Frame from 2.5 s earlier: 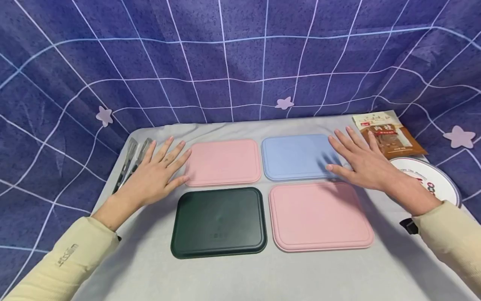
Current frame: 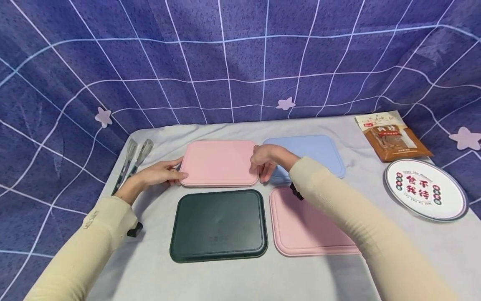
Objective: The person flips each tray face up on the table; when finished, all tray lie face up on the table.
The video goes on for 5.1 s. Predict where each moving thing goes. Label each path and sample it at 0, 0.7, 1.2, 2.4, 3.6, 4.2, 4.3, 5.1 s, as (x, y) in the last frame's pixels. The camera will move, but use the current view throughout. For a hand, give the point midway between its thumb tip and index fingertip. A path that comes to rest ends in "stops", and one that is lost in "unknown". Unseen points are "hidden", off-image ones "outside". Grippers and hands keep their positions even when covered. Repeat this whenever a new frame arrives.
pink plastic tray: (220, 163) (219, 160) (219, 157) (219, 150) (229, 146) (233, 145) (232, 145) (258, 134)
left hand: (181, 165) (179, 159) (179, 155) (185, 140) (201, 132) (210, 131) (210, 127) (195, 149)
right hand: (248, 164) (249, 157) (249, 157) (246, 163) (202, 114) (204, 115) (206, 116) (264, 97)

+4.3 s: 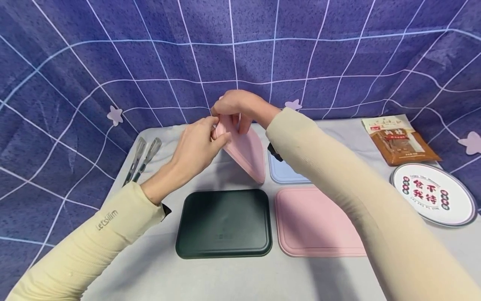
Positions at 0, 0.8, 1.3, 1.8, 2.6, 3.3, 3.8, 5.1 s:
pink plastic tray: (240, 145) (265, 134) (257, 136) (246, 143) (235, 149) (229, 153) (228, 158) (227, 163)
left hand: (219, 127) (204, 148) (200, 151) (197, 149) (188, 151) (186, 155) (185, 159) (187, 166)
right hand: (215, 115) (272, 98) (285, 114) (279, 124) (271, 138) (264, 145) (262, 151) (258, 155)

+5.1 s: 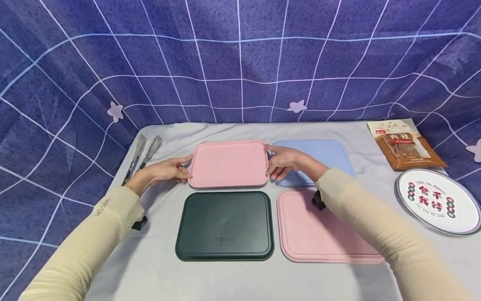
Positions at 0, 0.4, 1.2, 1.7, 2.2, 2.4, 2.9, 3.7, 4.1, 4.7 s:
left hand: (188, 166) (188, 165) (188, 165) (185, 153) (236, 144) (256, 151) (270, 162) (270, 163) (272, 163) (274, 158)
right hand: (261, 156) (260, 157) (259, 158) (271, 145) (330, 153) (341, 157) (343, 160) stops

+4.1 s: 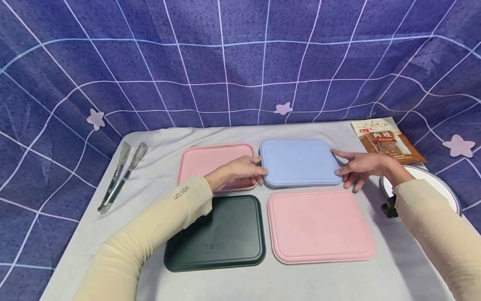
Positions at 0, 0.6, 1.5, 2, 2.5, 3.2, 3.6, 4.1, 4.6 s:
light blue plastic tray: (301, 162) (301, 160) (303, 156) stops
left hand: (260, 166) (262, 160) (266, 153) (270, 149) (272, 146) (273, 145) (276, 145) (275, 144) (279, 143)
right hand: (329, 161) (330, 160) (331, 161) (332, 161) (332, 161) (330, 156) (293, 126) (271, 131) (276, 132)

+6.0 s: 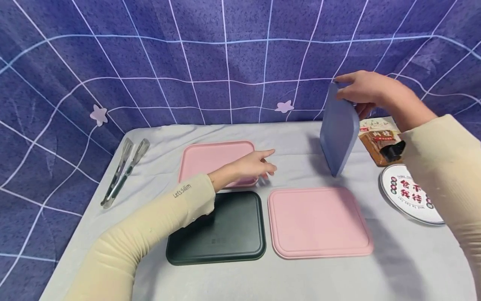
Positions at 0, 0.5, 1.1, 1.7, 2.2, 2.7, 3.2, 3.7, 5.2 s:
light blue plastic tray: (339, 130) (338, 120) (322, 132) (310, 146) (307, 151) (305, 156) (302, 158) stops
left hand: (271, 158) (269, 151) (265, 137) (263, 143) (262, 150) (261, 154) (259, 159) (258, 159) (256, 161)
right hand: (331, 86) (363, 87) (351, 111) (346, 140) (341, 145) (338, 151) (334, 154) (331, 156) (330, 155)

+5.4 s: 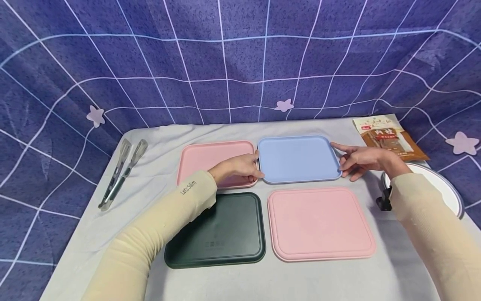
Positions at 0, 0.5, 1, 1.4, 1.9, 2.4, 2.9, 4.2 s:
dark green plastic tray: (216, 230) (216, 230) (216, 230) (216, 230) (216, 230) (215, 229) (215, 229) (212, 219)
left hand: (255, 162) (256, 163) (248, 159) (204, 173) (167, 210) (168, 221) (164, 220) (158, 212)
right hand: (331, 155) (330, 155) (331, 155) (308, 165) (256, 216) (249, 217) stops

